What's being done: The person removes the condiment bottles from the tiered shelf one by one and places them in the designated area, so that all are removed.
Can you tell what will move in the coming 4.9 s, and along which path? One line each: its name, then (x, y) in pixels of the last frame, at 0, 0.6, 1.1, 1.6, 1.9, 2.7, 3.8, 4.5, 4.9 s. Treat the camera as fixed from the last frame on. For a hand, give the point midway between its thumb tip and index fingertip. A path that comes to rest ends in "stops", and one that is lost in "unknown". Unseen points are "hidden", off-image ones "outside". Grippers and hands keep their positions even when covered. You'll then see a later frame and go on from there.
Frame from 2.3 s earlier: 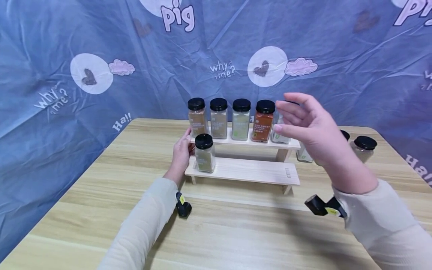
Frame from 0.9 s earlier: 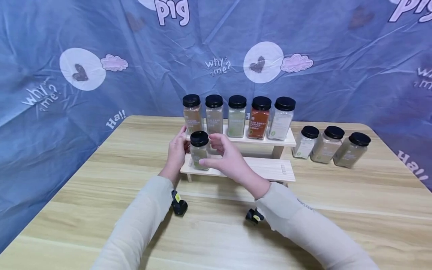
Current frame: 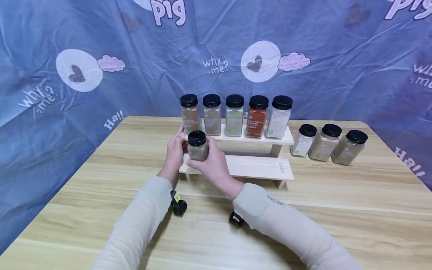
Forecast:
olive-brown spice jar with black lid: (198, 150) (199, 149) (201, 143) (215, 136) (228, 132) (257, 133) (299, 140) (311, 146) (315, 148)
right hand: (198, 149) (199, 148) (201, 141) (215, 132) (229, 129) (257, 131) (297, 139) (309, 146) (312, 147)

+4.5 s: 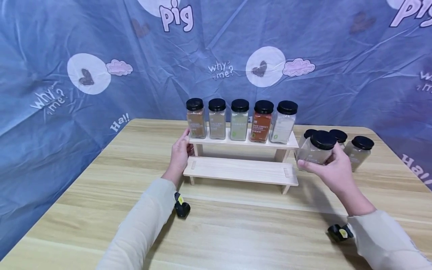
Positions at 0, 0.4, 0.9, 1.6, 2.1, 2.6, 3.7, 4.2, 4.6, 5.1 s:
olive-brown spice jar with black lid: (316, 151) (320, 152) (318, 157) (315, 162) (314, 163) stops
right hand: (313, 150) (317, 152) (316, 160) (313, 165) (313, 165) (326, 143) (292, 118) (284, 124) stops

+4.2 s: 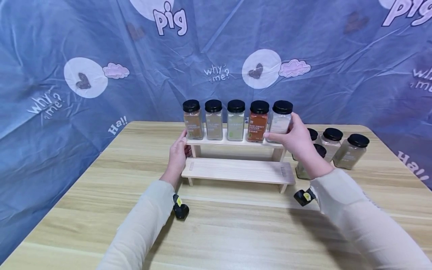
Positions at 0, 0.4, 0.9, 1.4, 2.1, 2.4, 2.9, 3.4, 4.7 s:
white spice jar with black lid: (279, 122) (279, 122) (280, 123) (286, 119) (308, 117) (324, 119) (346, 128) (357, 139) (342, 157)
right hand: (280, 123) (279, 125) (279, 126) (285, 119) (305, 119) (322, 121) (344, 130) (354, 139) (337, 159)

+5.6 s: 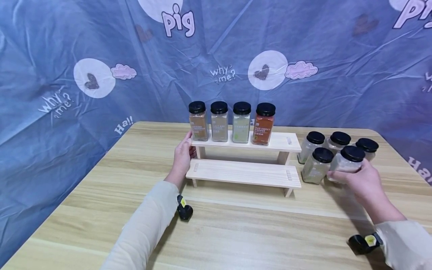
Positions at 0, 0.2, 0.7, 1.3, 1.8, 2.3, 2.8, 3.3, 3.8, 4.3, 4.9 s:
red pepper jar with black lid: (263, 124) (263, 124) (263, 124) (263, 124) (263, 124) (263, 124) (263, 124) (263, 124) (264, 124) (264, 124) (272, 119)
right hand: (340, 169) (339, 171) (338, 173) (339, 169) (357, 128) (315, 111) (285, 117) (270, 122) (267, 125) (266, 125) (273, 120)

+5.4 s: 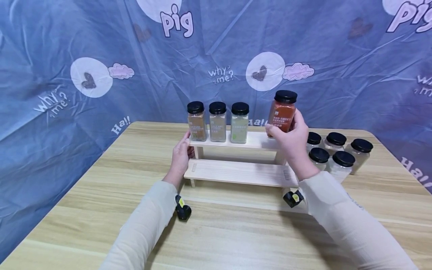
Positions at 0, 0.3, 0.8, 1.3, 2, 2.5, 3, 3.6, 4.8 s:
red pepper jar with black lid: (281, 115) (290, 115) (312, 121) (339, 126) (381, 142) (394, 152) (390, 160) (375, 165) (366, 173)
right hand: (281, 116) (290, 116) (312, 119) (338, 125) (379, 141) (392, 149) (388, 158) (375, 164) (366, 172)

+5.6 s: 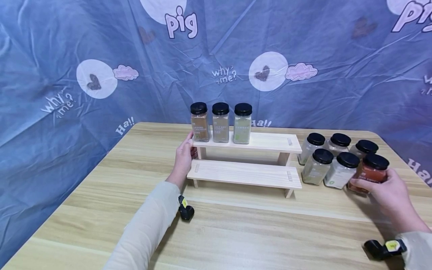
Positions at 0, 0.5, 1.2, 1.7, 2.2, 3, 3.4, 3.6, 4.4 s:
right hand: (366, 177) (362, 175) (380, 132) (318, 117) (279, 123) (249, 124) (244, 122) stops

